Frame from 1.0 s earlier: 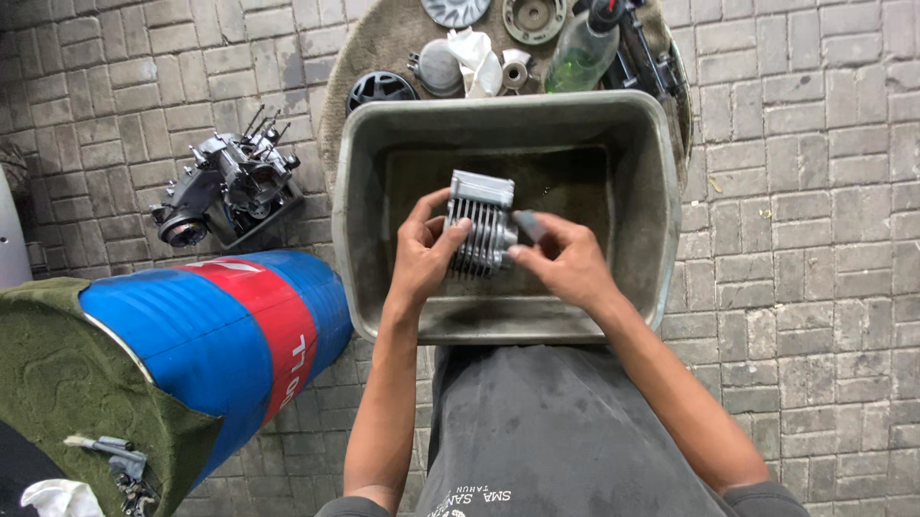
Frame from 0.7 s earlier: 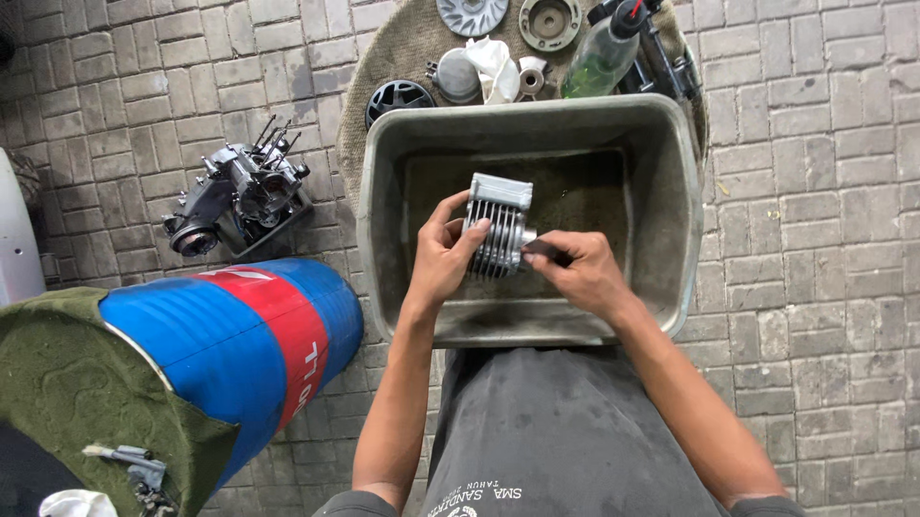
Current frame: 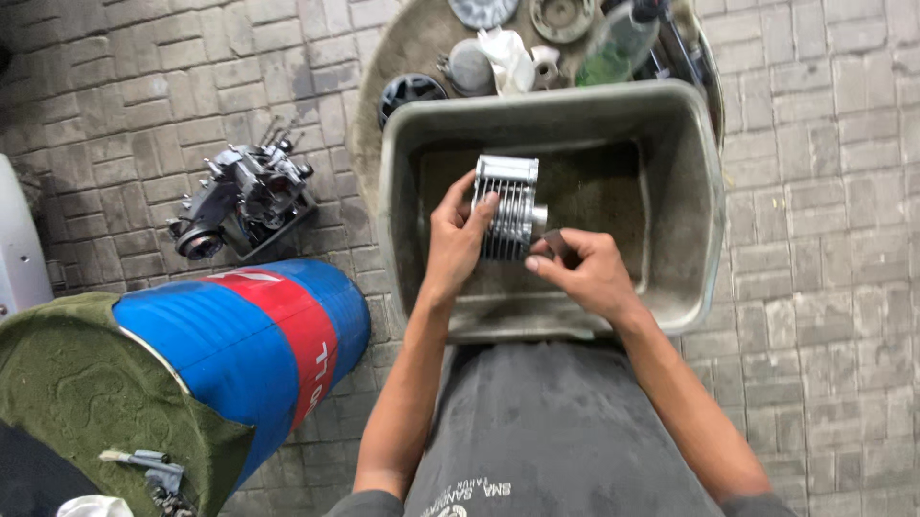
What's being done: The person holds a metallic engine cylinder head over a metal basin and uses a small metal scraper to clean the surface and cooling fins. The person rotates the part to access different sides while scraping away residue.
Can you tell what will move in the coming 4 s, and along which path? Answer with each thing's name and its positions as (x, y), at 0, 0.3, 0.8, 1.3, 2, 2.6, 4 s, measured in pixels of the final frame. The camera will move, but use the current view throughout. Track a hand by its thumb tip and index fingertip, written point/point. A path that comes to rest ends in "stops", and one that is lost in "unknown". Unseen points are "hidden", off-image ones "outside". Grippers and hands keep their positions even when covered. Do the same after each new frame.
finned silver engine cylinder head: (507, 208) (505, 199) (517, 196) (517, 203) (531, 205) (535, 206) (539, 206)
small flat metal scraper: (559, 247) (573, 221) (577, 211) (561, 225) (579, 229) stops
left hand: (491, 196)/(482, 171) (490, 187)/(479, 167) (508, 195)/(493, 167) (508, 208)/(497, 176) (526, 213)/(510, 179) (533, 216)/(515, 181) (539, 218)/(519, 182)
right hand: (535, 263)/(537, 253) (545, 237)/(545, 233) (579, 220)/(565, 230) (569, 238)/(561, 250) (583, 240)/(567, 215) stops

